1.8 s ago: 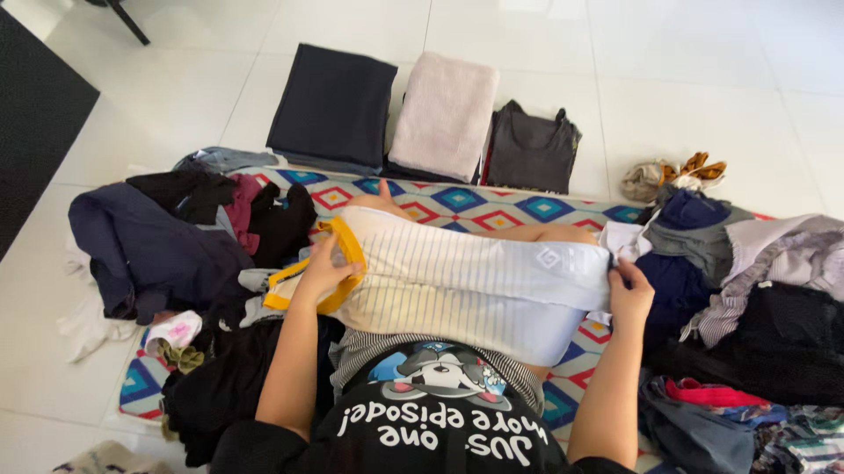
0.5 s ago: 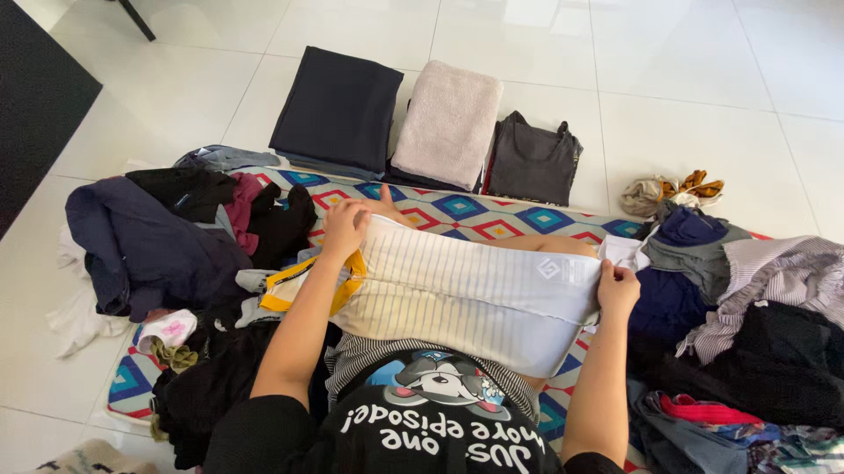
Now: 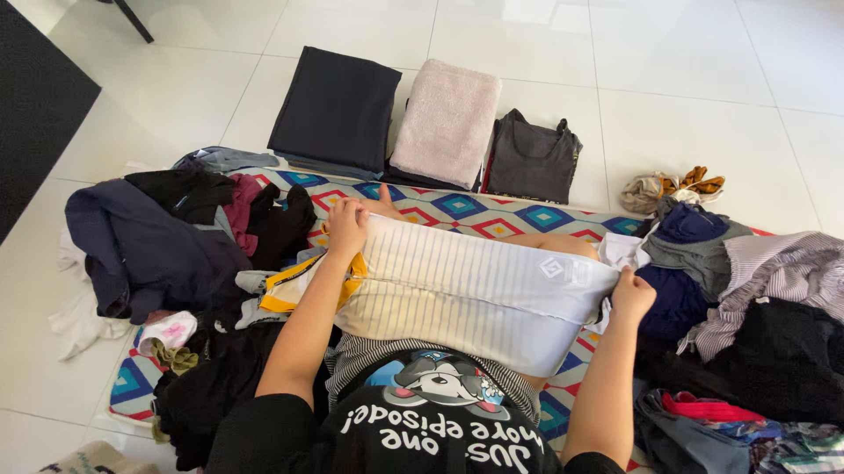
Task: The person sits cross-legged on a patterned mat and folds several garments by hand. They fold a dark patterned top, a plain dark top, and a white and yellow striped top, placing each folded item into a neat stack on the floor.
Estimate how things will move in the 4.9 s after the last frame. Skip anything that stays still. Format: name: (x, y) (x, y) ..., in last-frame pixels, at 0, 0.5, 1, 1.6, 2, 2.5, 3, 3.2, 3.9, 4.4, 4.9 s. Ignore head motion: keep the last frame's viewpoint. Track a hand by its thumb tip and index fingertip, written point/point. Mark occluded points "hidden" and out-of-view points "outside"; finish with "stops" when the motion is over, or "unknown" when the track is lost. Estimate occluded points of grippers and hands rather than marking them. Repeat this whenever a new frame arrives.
white and yellow striped top: (459, 290) (456, 293) (454, 294) (449, 294) (444, 294) (467, 300) (433, 294) (433, 291) (438, 304) (456, 308) (423, 294)
left hand: (367, 211)/(360, 206) (394, 243)/(386, 217) (391, 241)/(379, 215) (417, 278)/(411, 249) (496, 323)/(502, 284) (545, 343)/(556, 301) (478, 257)/(511, 269) (488, 260)/(504, 265) (560, 273)/(555, 260) (595, 251)/(586, 239) (477, 211)/(492, 208)
right hand: (628, 262)/(622, 276) (582, 268)/(598, 250) (596, 269)/(604, 260) (599, 307)/(589, 305) (625, 300)/(620, 290) (654, 313)/(654, 300) (541, 307)/(548, 293) (552, 317)/(559, 305) (540, 349)/(556, 361) (595, 342)/(604, 352) (491, 327)/(499, 315)

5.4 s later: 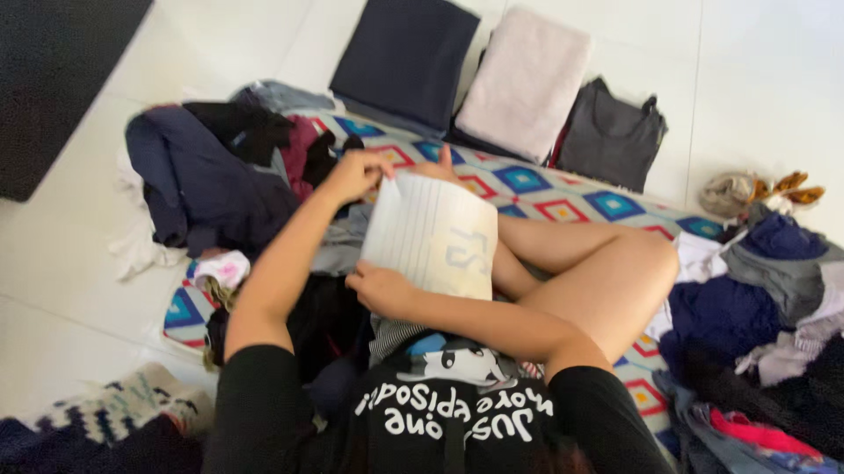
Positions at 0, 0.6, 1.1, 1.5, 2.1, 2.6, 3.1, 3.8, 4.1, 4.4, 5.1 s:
left hand: (379, 172)/(391, 174) (348, 287)/(356, 260) (365, 298)/(367, 268) (358, 268)/(362, 262) (365, 282)/(369, 270) (353, 260)/(361, 258) (354, 297)/(360, 273) (348, 261)/(345, 245) (348, 264)/(344, 243) (350, 217)/(346, 210) (395, 187)/(392, 187)
right hand: (358, 293)/(351, 284) (362, 270)/(353, 265) (359, 273)/(351, 269) (360, 277)/(350, 272) (358, 281)/(351, 277) (352, 282)/(346, 271) (354, 277)/(351, 268) (349, 286)/(340, 261) (347, 287)/(345, 260) (351, 277)/(352, 266) (353, 286)/(352, 274)

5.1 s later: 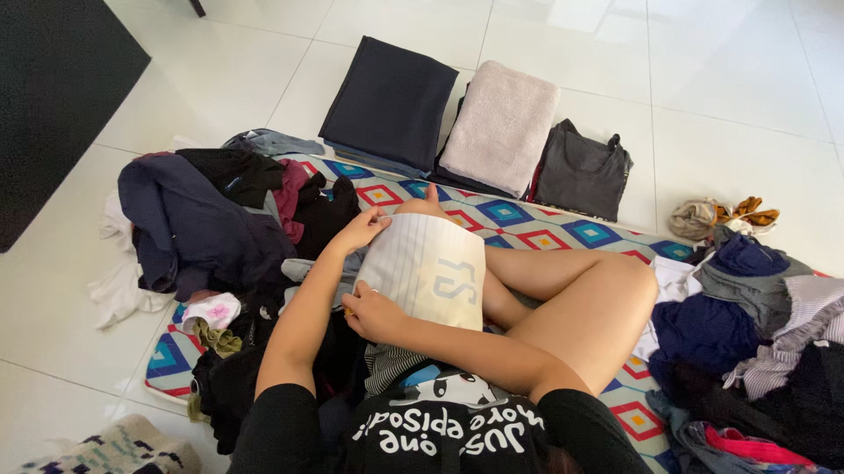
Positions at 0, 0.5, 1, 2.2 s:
white and yellow striped top: (423, 270) (426, 268) (460, 212) (616, 172)
left hand: (390, 220)/(386, 220) (379, 218)/(385, 216) (373, 186)/(394, 157) (569, 149)/(570, 143)
right hand: (349, 318)/(347, 306) (372, 311)/(369, 295) (554, 204)/(558, 199) (682, 176)/(682, 173)

